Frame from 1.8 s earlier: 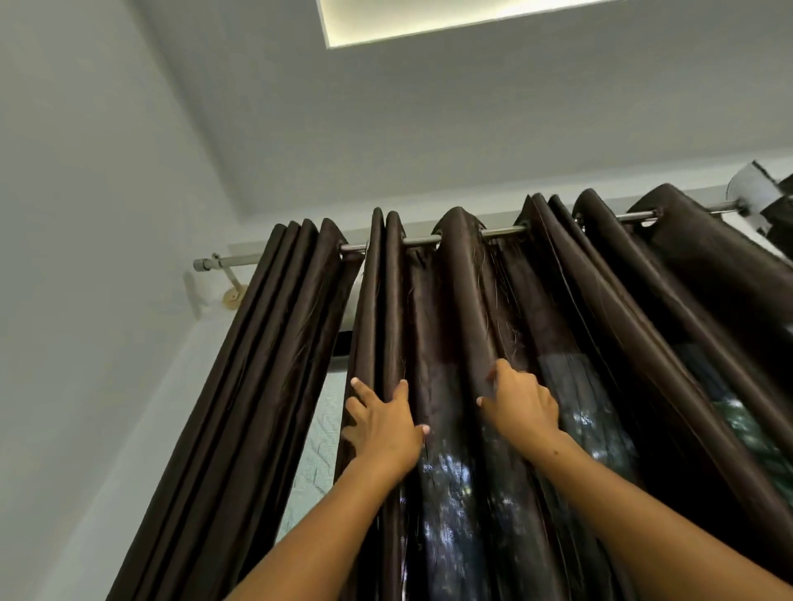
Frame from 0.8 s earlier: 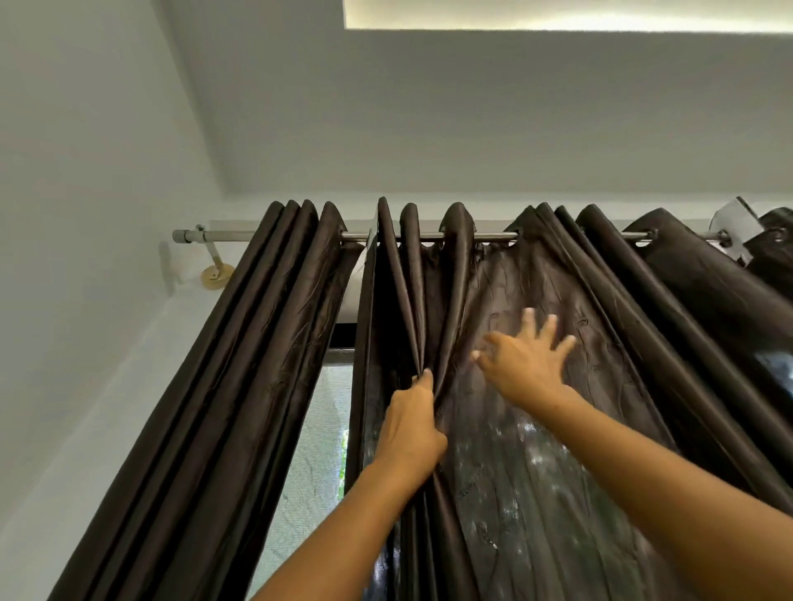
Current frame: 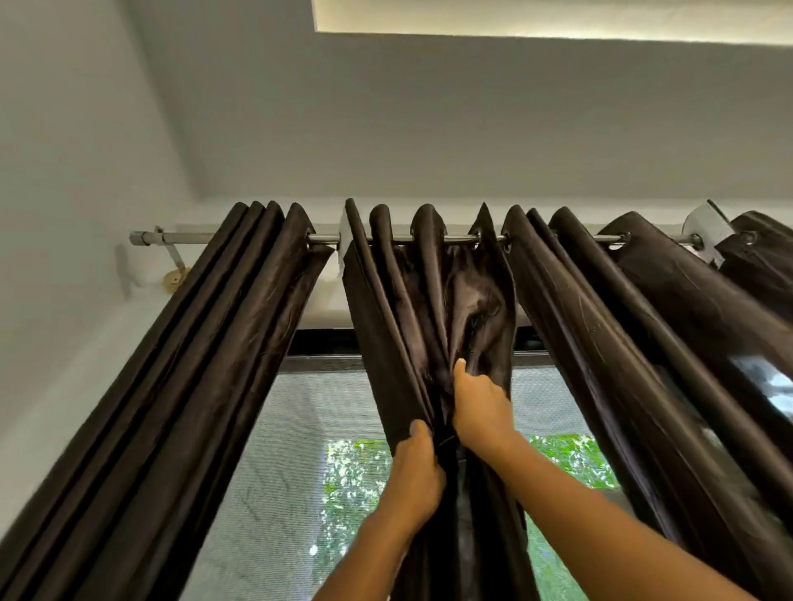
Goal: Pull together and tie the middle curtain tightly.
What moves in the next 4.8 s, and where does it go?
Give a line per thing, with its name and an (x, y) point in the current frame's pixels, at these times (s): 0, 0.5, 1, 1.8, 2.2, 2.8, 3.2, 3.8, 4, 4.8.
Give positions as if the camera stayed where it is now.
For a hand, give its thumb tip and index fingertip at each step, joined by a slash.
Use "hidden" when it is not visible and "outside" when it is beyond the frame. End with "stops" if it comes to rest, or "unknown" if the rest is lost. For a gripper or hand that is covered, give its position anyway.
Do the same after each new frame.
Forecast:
dark brown curtain panel: (440, 390) (522, 420) (486, 462) (459, 439) (481, 469) outside outside outside outside outside
left hand: (432, 453)/(430, 444) (536, 485)/(536, 462) (488, 568)/(484, 535) (460, 554)/(455, 466) outside/(487, 553) outside outside outside outside outside
right hand: (466, 401)/(465, 347) (525, 426)/(508, 393) (502, 532)/(477, 465) (462, 496)/(449, 469) outside/(499, 565) outside outside outside outside outside

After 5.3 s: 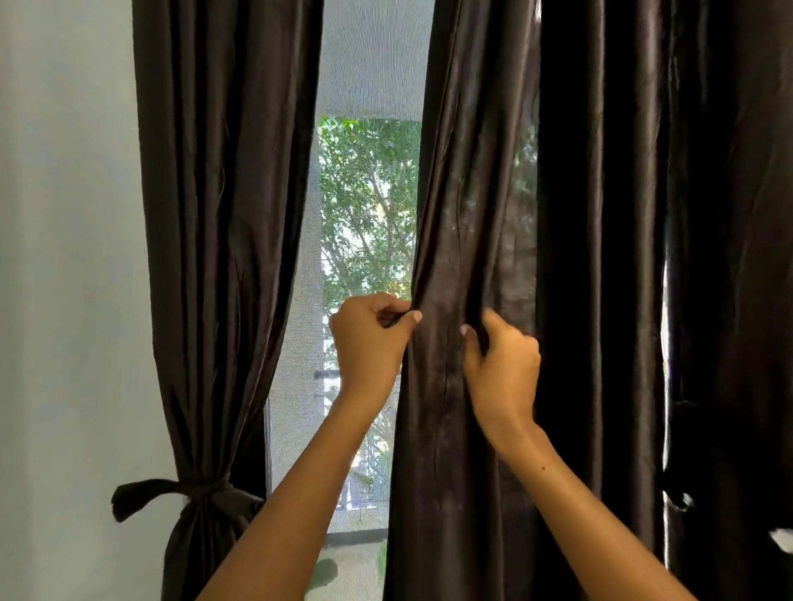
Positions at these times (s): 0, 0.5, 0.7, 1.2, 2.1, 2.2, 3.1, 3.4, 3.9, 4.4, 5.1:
dark brown curtain panel: (527, 297) (535, 302) (533, 301) (532, 301) (551, 278) (553, 272) (553, 278) (556, 283) (555, 281) (549, 280) (542, 272)
left hand: (418, 310)/(413, 304) (443, 308)/(433, 319) (422, 309)/(416, 315) (429, 312)/(427, 314) (442, 318)/(442, 318) (444, 317)/(444, 317) (452, 317)/(446, 321) (464, 315)/(469, 324) (456, 314)/(459, 327) (453, 316)/(454, 325) (440, 311)/(433, 311)
right hand: (470, 322)/(478, 311) (434, 362)/(432, 296) (446, 347)/(439, 307) (462, 318)/(474, 299) (482, 315)/(539, 279) (477, 308)/(548, 279) (468, 343)/(473, 314) (496, 350)/(487, 301) (472, 355)/(459, 327) (467, 324)/(507, 292) (474, 318)/(502, 304)

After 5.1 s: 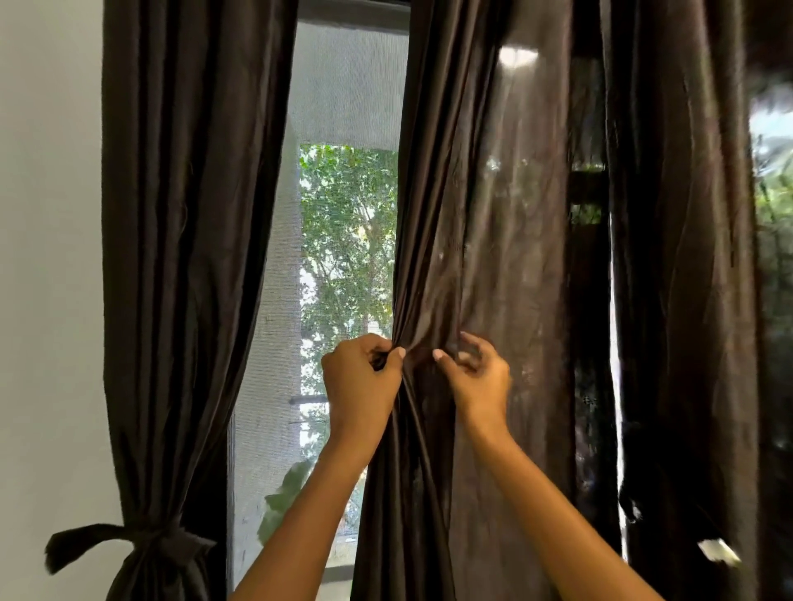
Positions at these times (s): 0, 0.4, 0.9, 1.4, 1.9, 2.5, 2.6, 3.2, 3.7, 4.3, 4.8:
dark brown curtain panel: (498, 304) (507, 315) (507, 320) (508, 317) (511, 314) (510, 322) (508, 320) (517, 317) (509, 313) (474, 313) (484, 302)
left hand: (401, 342)/(394, 341) (413, 345)/(415, 358) (419, 345)/(414, 357) (419, 346)/(412, 358) (423, 342)/(427, 349) (425, 348)/(421, 360) (427, 350)/(423, 356) (444, 348)/(454, 363) (423, 352)/(423, 365) (446, 350)/(452, 358) (455, 350)/(458, 360)
right hand: (436, 348)/(464, 333) (421, 369)/(415, 341) (450, 362)/(463, 324) (444, 352)/(521, 326) (435, 372)/(428, 341) (456, 353)/(492, 333) (453, 352)/(491, 341) (442, 366)/(431, 363) (450, 382)/(475, 344) (454, 398)/(442, 354) (462, 380)/(459, 359)

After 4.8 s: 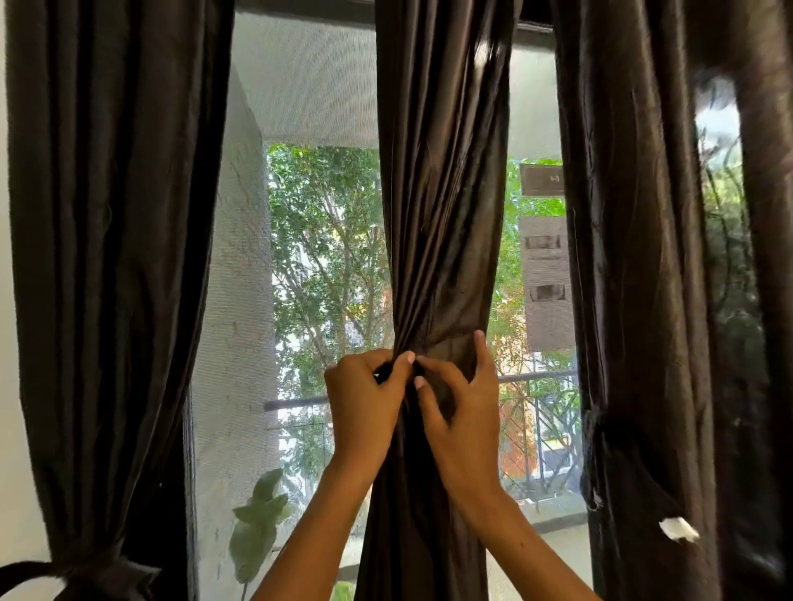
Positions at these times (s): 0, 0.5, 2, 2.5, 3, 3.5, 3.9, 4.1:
dark brown curtain panel: (440, 297) (439, 277) (452, 284) (429, 289) (443, 292) (447, 302) (463, 348) (465, 350)
brown fabric curtain tie: hidden hidden (436, 349) (405, 333) (419, 344) (452, 318) (468, 317) (469, 319)
left hand: (411, 348)/(415, 359) (425, 348)/(442, 350) (435, 360)/(433, 355) (398, 329)/(408, 336) (403, 336)/(407, 349) (426, 332)/(431, 311) (441, 325)/(440, 311) (451, 324)/(446, 312)
right hand: (420, 379)/(417, 357) (425, 377)/(424, 345) (445, 339)/(428, 325) (382, 419)/(390, 325) (417, 370)/(408, 344) (451, 315)/(454, 317) (460, 306)/(485, 311) (469, 319)/(461, 314)

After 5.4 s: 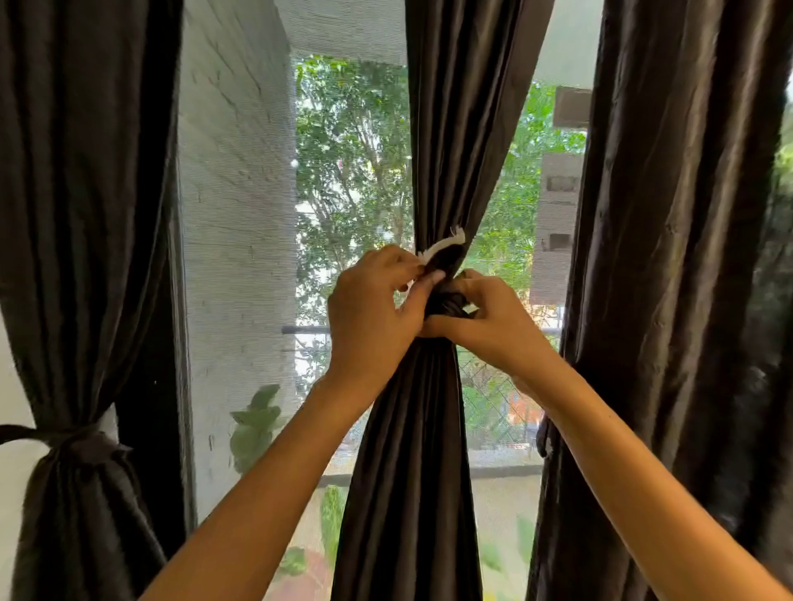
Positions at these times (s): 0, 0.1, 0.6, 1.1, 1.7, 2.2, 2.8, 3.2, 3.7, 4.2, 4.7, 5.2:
dark brown curtain panel: (440, 266) (435, 263) (430, 250) (466, 251) (465, 262) outside stops
dark brown curtain panel: (675, 297) (675, 297) (675, 297) (675, 297) (675, 297) (675, 297) outside outside outside outside outside outside
brown fabric curtain tie: (444, 288) (437, 287) (416, 271) (452, 281) (455, 295) (435, 281) stops
left hand: (435, 269)/(426, 276) (428, 264)/(418, 274) (386, 243)/(376, 254) (454, 265)/(431, 267) (452, 275)/(433, 263) (708, 260)/(683, 224) outside outside outside outside outside outside
right hand: (414, 323)/(423, 312) (417, 310)/(425, 299) (453, 284)/(457, 276) (463, 283)/(469, 275) (476, 307)/(474, 300) (721, 275)/(710, 272) outside outside outside outside outside outside

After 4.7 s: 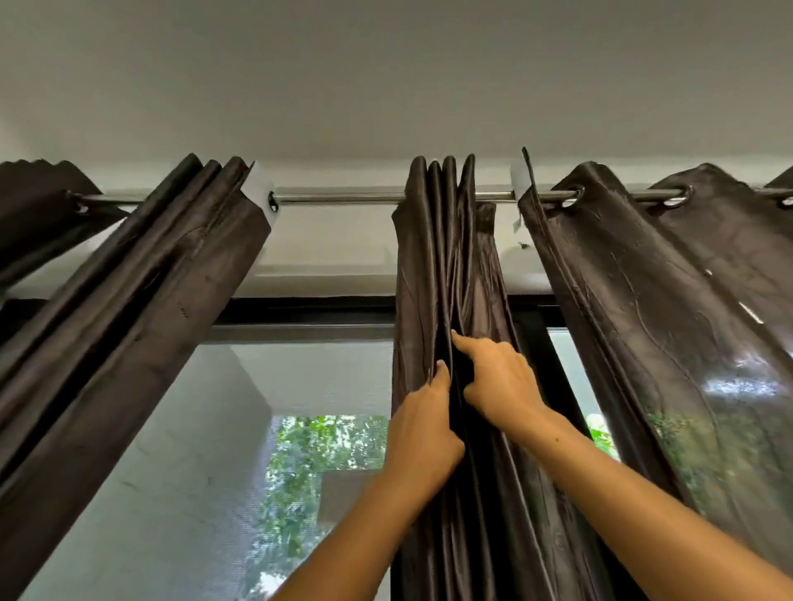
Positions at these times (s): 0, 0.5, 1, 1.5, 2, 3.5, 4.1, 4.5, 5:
dark brown curtain panel: (465, 378) (456, 365) (465, 429) outside outside outside outside outside outside
left hand: (450, 421)/(446, 348) (456, 424)/(412, 330) (485, 586)/(471, 478) outside unknown
right hand: (469, 376)/(448, 318) (469, 379)/(465, 312) (502, 580)/(457, 454) outside unknown

